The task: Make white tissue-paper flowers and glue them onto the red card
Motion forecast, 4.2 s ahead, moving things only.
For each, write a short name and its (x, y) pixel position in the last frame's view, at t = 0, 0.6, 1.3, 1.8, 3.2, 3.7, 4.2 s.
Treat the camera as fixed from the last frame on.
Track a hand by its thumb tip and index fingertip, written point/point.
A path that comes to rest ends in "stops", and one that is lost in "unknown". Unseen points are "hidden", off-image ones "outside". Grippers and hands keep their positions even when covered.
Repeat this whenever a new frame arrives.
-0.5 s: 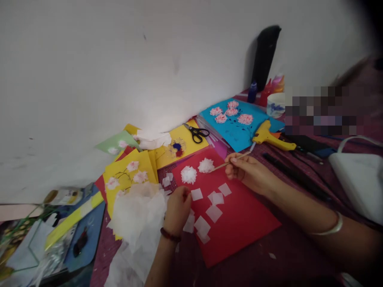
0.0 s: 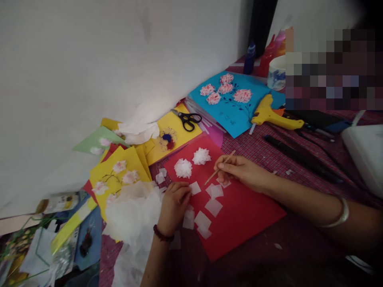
thin wooden stick: (220, 167) (220, 199) (230, 225) (213, 174) hidden (254, 225) (194, 255)
small white tissue square: (194, 188) (194, 198) (182, 198) (175, 196) hidden hidden hidden
small white tissue square: (224, 183) (224, 183) (224, 183) (224, 183) (224, 183) (224, 183) (205, 228)
small white tissue square: (214, 206) (214, 206) (214, 206) (214, 206) (201, 228) (197, 221) hidden
left hand: (189, 192)/(193, 192) (188, 199)/(190, 203) (180, 200)/(176, 199) (173, 198)/(171, 196) (176, 239)/(179, 234) (180, 226)/(184, 226) (171, 250)/(175, 240)
right hand: (218, 165)/(217, 170) (210, 191)/(227, 200) (230, 230)/(243, 225) (222, 171)/(217, 174) (216, 269)/(202, 257) (263, 244)/(250, 235) (204, 286)/(207, 281)

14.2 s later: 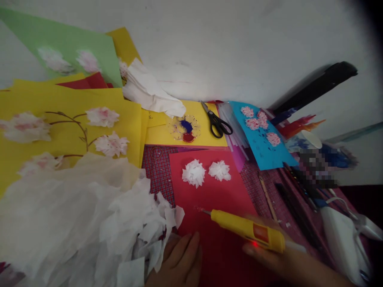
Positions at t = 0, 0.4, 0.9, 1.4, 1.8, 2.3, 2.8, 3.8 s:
yellow hot glue gun: (248, 230) (243, 228) (240, 229) (243, 231) (241, 230) (251, 234) (253, 238) (246, 225)
right hand: (245, 245)/(237, 216) (242, 247)/(231, 220) (239, 243)/(228, 225) (239, 244)/(232, 229) (238, 243)/(229, 220) (244, 245)/(237, 222) (248, 248)/(241, 224) (240, 238)/(230, 220)

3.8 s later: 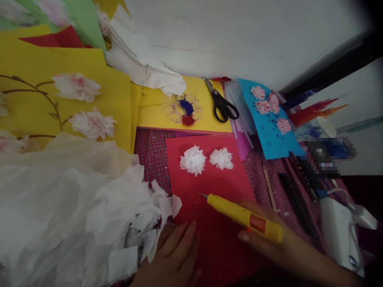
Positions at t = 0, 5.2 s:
yellow hot glue gun: (247, 218) (269, 220)
right hand: (239, 230)/(229, 211) (266, 234)/(255, 220)

